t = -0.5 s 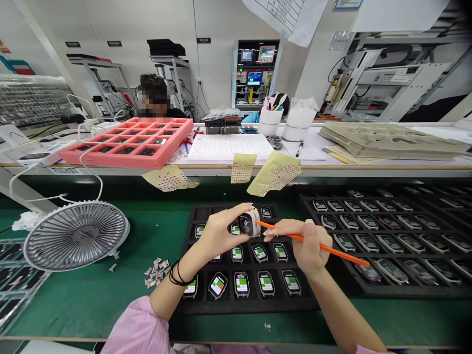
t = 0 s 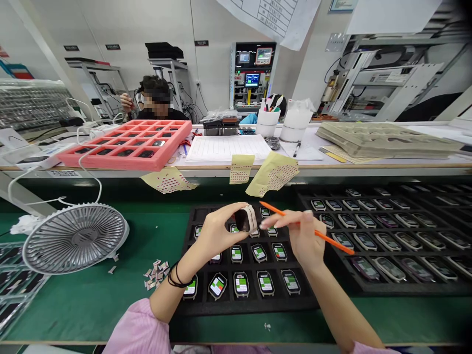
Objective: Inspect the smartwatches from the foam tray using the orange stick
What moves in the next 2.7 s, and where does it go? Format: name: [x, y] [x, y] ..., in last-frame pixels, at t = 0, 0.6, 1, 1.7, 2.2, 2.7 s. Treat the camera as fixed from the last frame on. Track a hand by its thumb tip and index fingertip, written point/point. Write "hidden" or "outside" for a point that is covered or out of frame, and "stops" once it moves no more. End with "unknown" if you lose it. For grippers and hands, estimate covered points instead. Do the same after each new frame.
orange stick: [307, 228] [278, 223] [280, 222] [279, 218] [244, 210] [267, 209]
smartwatch with dark screen: [249, 219] [248, 218] [248, 217] [253, 213] [234, 212] [233, 214]
smartwatch with silver case: hidden hidden hidden [228, 203] [218, 212] [216, 216]
left hand: [245, 228]/[250, 206] [256, 233]/[252, 207] [255, 231]/[251, 207] [233, 204]/[229, 193] [220, 206]/[219, 206] [201, 226]/[200, 226]
right hand: [294, 211]/[273, 230] [254, 221]/[272, 223] [256, 216]/[272, 224] [257, 212]/[272, 221] [230, 208]/[241, 211] [260, 207]/[260, 213]

